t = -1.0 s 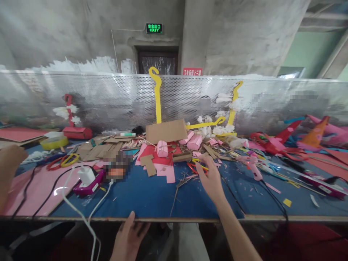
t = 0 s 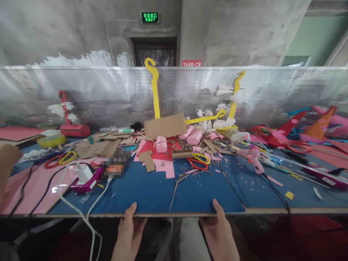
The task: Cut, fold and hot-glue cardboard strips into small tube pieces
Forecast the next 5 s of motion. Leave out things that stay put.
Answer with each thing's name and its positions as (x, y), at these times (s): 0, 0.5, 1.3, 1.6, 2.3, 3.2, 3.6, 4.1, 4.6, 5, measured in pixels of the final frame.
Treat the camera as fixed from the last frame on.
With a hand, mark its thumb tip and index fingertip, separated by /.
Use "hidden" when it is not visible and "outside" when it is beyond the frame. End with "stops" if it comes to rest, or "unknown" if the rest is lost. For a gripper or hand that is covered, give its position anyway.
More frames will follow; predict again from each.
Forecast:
folded cardboard tube: (182, 154) (182, 154) (181, 150) (171, 147) (169, 149) (170, 149) (173, 152) (174, 153) (172, 152) (174, 155)
left hand: (136, 204)/(133, 199) (136, 206)/(135, 202) (168, 158)/(170, 149) (171, 151)/(170, 144) (171, 153)/(170, 146) (172, 154)/(169, 147) (170, 156)/(174, 151) (170, 155)/(172, 154) (172, 156)/(171, 146) (171, 154)/(171, 148)
right hand: (214, 199)/(212, 195) (215, 204)/(212, 199) (181, 156)/(180, 149) (173, 152)/(170, 149) (174, 154)/(177, 158) (177, 156)/(177, 154) (178, 158)/(173, 153) (177, 159)/(174, 155) (176, 154)/(176, 157) (175, 153)/(177, 157)

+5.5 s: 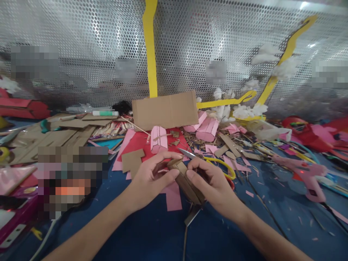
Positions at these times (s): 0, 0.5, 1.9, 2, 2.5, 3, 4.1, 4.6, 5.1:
folded cardboard tube: (186, 183) (183, 191) (184, 185) (184, 185) (176, 169) (177, 167) (176, 157) (166, 150) (167, 157)
pink hot glue gun: (303, 170) (303, 170) (303, 170) (303, 170) (303, 170) (303, 170) (303, 170) (303, 170) (316, 167)
left hand: (179, 170)/(181, 160) (183, 171)/(184, 158) (191, 186)/(185, 164) (190, 187)/(183, 164) (180, 168)/(173, 152) (182, 172)/(174, 152) (180, 168)/(178, 158) (170, 160)/(167, 149) (174, 164)/(168, 151)
right hand: (188, 169)/(190, 178) (186, 176)/(190, 181) (189, 168)/(191, 174) (188, 168)/(191, 174) (183, 174)/(184, 182) (184, 174)/(188, 180) (186, 168)/(185, 167) (328, 208)/(334, 204) (308, 173)/(319, 187)

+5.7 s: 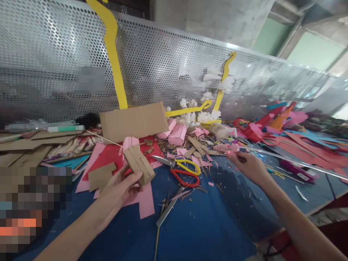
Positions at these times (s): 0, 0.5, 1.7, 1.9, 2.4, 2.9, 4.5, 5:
folded cardboard tube: (139, 165) (140, 165) (132, 157) (135, 159) (139, 160) (134, 159) hidden (121, 160)
pink hot glue gun: (231, 149) (233, 152) (171, 153) (172, 156) (173, 157) (173, 158) (179, 163) (179, 163)
left hand: (145, 172)/(140, 160) (145, 172)/(141, 162) (129, 159)/(130, 163) (131, 161)/(134, 162) (133, 162)/(138, 162) (134, 162)/(136, 159) unknown
right hand: (228, 156)/(236, 164) (233, 159)/(240, 166) (178, 159)/(176, 175) (177, 167)/(176, 174) (178, 167)/(177, 176) (176, 169)/(178, 176) (179, 175)/(186, 182) (180, 173)/(186, 182)

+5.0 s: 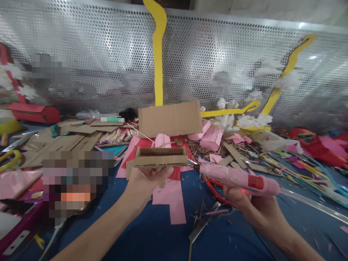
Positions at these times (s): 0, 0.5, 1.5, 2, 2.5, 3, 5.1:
left hand: (174, 169)/(168, 162) (176, 168)/(168, 165) (173, 167)/(164, 167) (172, 166)/(166, 160) (174, 166)/(167, 165) (177, 170)/(171, 160) (170, 161)/(163, 156)
right hand: (226, 188)/(231, 200) (228, 187)/(225, 196) (225, 189)/(226, 196) (228, 186)/(225, 195) (224, 187)/(231, 202) (223, 188)/(222, 197) unknown

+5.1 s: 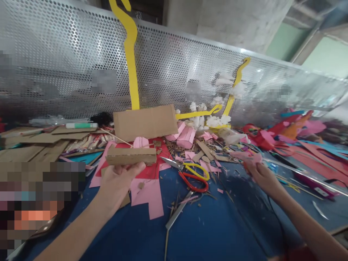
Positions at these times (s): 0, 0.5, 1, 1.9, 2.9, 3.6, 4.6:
folded cardboard tube: (132, 156) (131, 155) (133, 156) (156, 166) (154, 173) stops
left hand: (145, 162)/(139, 158) (143, 162)/(136, 159) (145, 163)/(140, 157) (156, 172)/(161, 162) (159, 179)/(159, 165) (159, 181)/(160, 165) (157, 188)/(156, 163)

